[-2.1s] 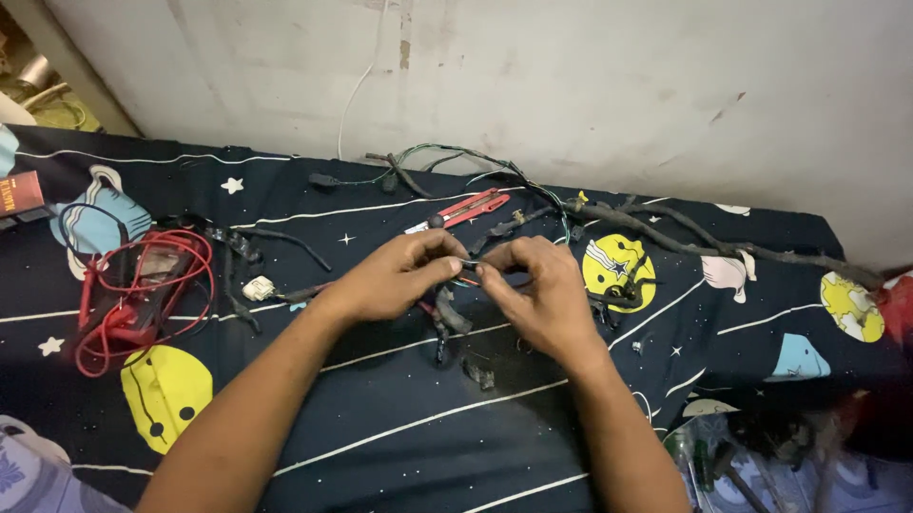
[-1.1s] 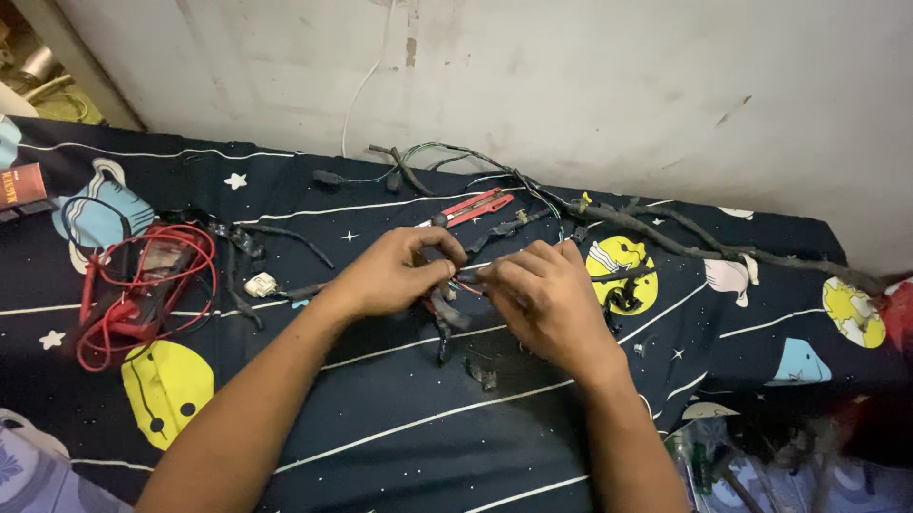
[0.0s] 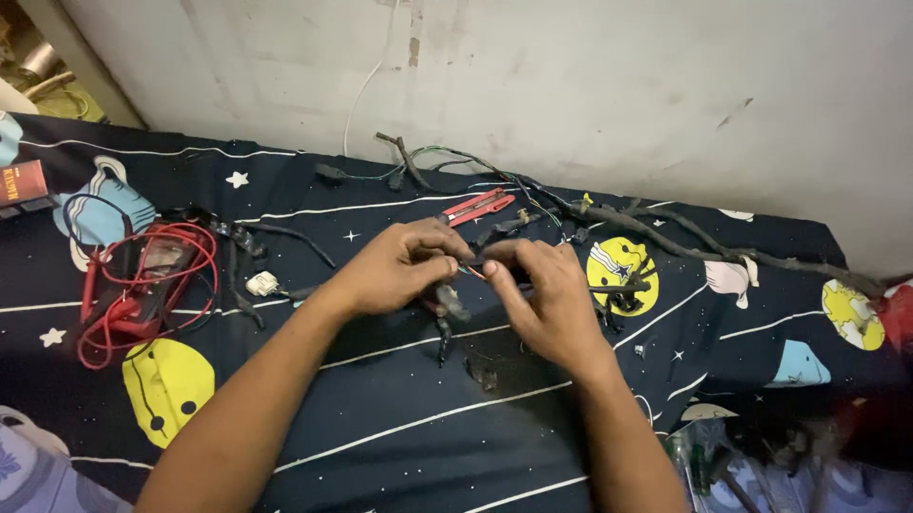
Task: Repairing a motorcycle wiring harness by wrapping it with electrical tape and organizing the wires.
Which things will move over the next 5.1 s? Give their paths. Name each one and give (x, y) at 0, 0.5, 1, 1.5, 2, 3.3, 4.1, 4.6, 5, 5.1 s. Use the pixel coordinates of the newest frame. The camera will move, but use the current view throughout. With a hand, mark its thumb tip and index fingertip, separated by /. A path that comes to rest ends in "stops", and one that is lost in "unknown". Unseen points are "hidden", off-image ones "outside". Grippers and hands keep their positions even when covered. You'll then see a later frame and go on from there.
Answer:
left hand: (457, 268)/(474, 263) (456, 271)/(470, 265) (443, 262)/(459, 253) (444, 263)/(462, 251) (451, 250)/(476, 243) (453, 261)/(469, 244) (461, 276)/(470, 254) stops
right hand: (488, 264)/(484, 255) (503, 277)/(485, 257) (487, 281)/(470, 273) (479, 287)/(484, 238) (487, 272)/(485, 246) (496, 284)/(488, 270) (501, 281)/(482, 271) (496, 273)/(479, 271) stops

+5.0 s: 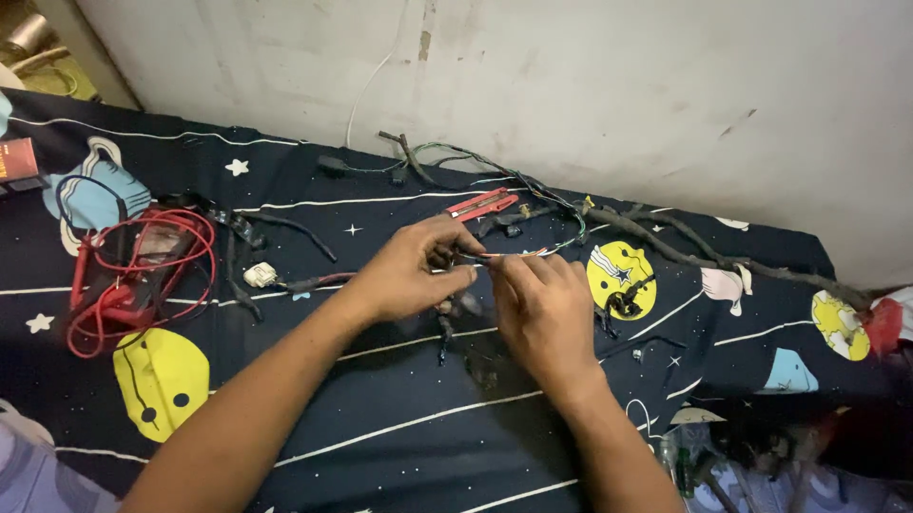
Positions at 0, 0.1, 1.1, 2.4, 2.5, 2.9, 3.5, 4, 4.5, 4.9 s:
motorcycle wiring harness: (481, 258) (482, 259) (481, 255) (468, 267) (469, 269) (472, 262) (472, 262) (462, 261) (463, 259) (469, 254)
left hand: (472, 273)/(480, 254) (470, 270)/(479, 249) (473, 258)/(479, 257) (447, 246)/(451, 243) (447, 248)/(450, 245) (442, 246)/(445, 246) (445, 245)/(452, 239) (452, 248)/(458, 240) (451, 248)/(468, 232) (455, 264)/(452, 234)
right hand: (501, 274)/(490, 270) (499, 271)/(491, 268) (492, 277)/(496, 258) (498, 317)/(513, 303) (499, 332)/(510, 312) (503, 286)/(523, 277) (500, 262)/(494, 248) (473, 276)/(464, 257) (472, 272)/(471, 270) (483, 271)/(485, 269)

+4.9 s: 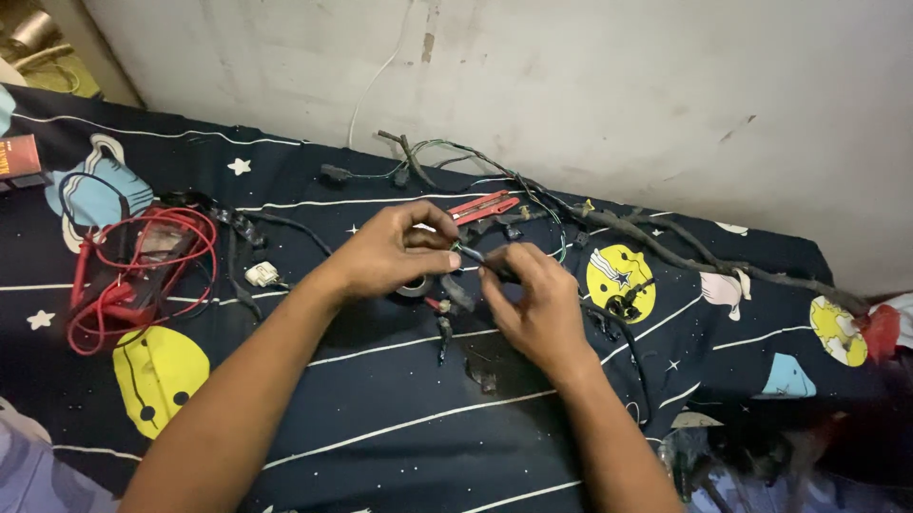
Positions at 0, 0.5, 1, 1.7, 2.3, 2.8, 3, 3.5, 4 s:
motorcycle wiring harness: (471, 255) (469, 259) (476, 256) (472, 275) (453, 276) (453, 274) (454, 276) (457, 278) (466, 276)
left hand: (456, 265)/(454, 234) (462, 267)/(467, 246) (471, 241)/(463, 228) (468, 280)/(462, 269) (445, 262)/(448, 254) (452, 261)/(446, 250) (452, 263)/(447, 253) (449, 283)/(462, 271) (461, 280)/(463, 277)
right hand: (484, 272)/(486, 269) (481, 270)/(472, 258) (490, 266)/(490, 263) (474, 295)/(479, 285) (459, 284)/(452, 271) (456, 279)/(456, 267) (456, 281)/(460, 264) (463, 296)/(462, 274) (472, 289)/(473, 284)

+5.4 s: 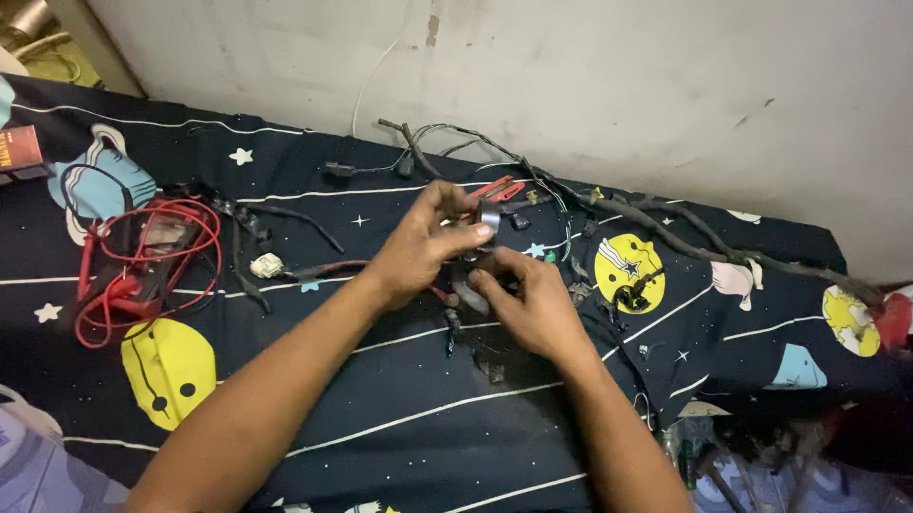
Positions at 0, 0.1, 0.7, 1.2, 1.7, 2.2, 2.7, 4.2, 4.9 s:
motorcycle wiring harness: (471, 269) (471, 269) (487, 275) (488, 273) (493, 270) (491, 267) (494, 265) (497, 253) (496, 244)
black electrical tape roll: (482, 221) (485, 222) (495, 243) (485, 239) (488, 244) (485, 242) (484, 240) (474, 249) (507, 264)
left hand: (486, 232)/(471, 201) (490, 227)/(487, 177) (498, 247)/(515, 227) (481, 267)/(500, 223) (487, 269)/(509, 238) (481, 264)/(506, 228) (487, 263)/(501, 219) (491, 258)/(489, 256) (487, 251)/(491, 244)
right hand: (477, 279)/(478, 285) (483, 279)/(484, 287) (498, 287)/(505, 284) (500, 284)/(500, 277) (505, 276)/(504, 268) (504, 272)/(502, 263) (502, 266)/(502, 257) (506, 258)/(510, 245) (507, 256)/(516, 251)

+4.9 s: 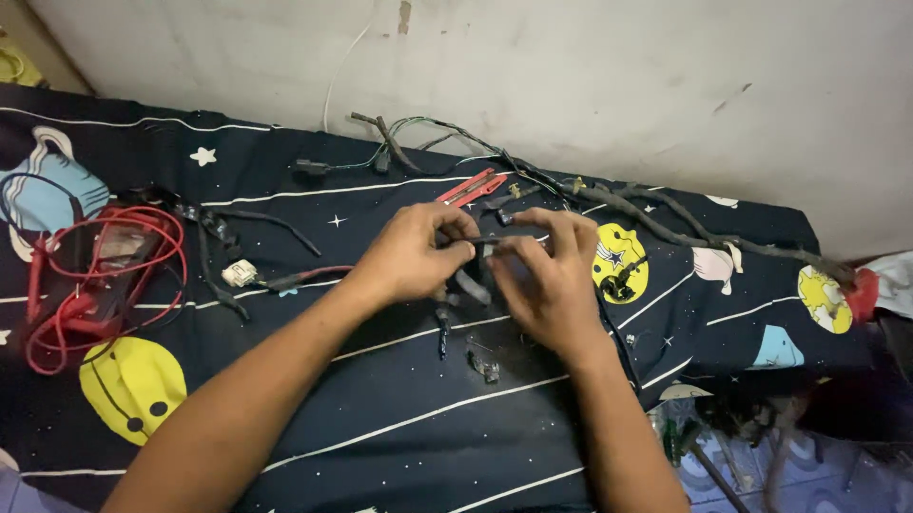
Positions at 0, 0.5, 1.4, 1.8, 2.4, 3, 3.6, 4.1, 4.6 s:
motorcycle wiring harness: (481, 244) (484, 238) (485, 242) (490, 242) (500, 268) (502, 249) (493, 254) (498, 267) (497, 262)
black electrical tape roll: (492, 265) (503, 260) (501, 260) (556, 277) (573, 253) (598, 230) (635, 221) (603, 232) (526, 292)
left hand: (471, 251)/(475, 244) (473, 244)/(475, 236) (472, 249)/(477, 236) (472, 246)/(483, 229) (473, 264)/(489, 254) (457, 247)/(470, 238) (455, 257)/(466, 244) (467, 269)/(476, 264) (476, 267)/(485, 257)
right hand: (492, 256)/(502, 251) (478, 281)/(495, 275) (497, 291)/(499, 278) (542, 319)/(536, 293) (544, 283)/(564, 264) (602, 268)/(605, 237) (661, 245)/(650, 226) (599, 265)/(602, 234) (511, 317)/(517, 306)

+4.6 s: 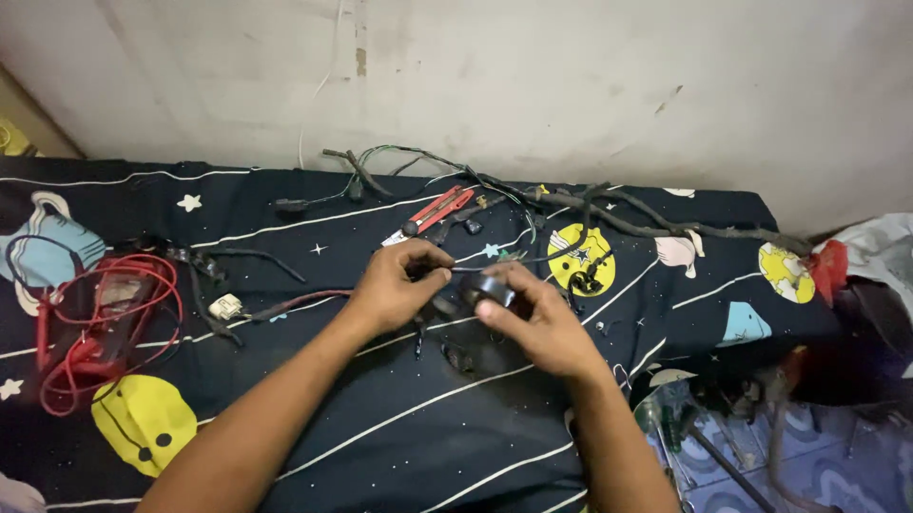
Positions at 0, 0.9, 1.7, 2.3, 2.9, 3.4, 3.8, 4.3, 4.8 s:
motorcycle wiring harness: (465, 269) (463, 272) (479, 274) (484, 280) stops
black electrical tape roll: (488, 292) (485, 299) (472, 316) (478, 302) (471, 309) (473, 306) (478, 303) stops
left hand: (446, 275)/(454, 266) (446, 277)/(450, 268) (465, 280)/(467, 274) (466, 285)/(474, 278) (460, 288)/(472, 281) (459, 286)/(471, 284) (468, 295)/(474, 286) (470, 288)/(471, 289) (468, 290)/(465, 291)
right hand: (476, 315)/(483, 306) (491, 297)/(482, 267) (484, 294)/(482, 303) (475, 318)/(474, 309) (468, 317)/(470, 307) (464, 323)/(474, 319) (473, 323)/(482, 316) (473, 321)/(481, 316) (466, 312)/(476, 317)

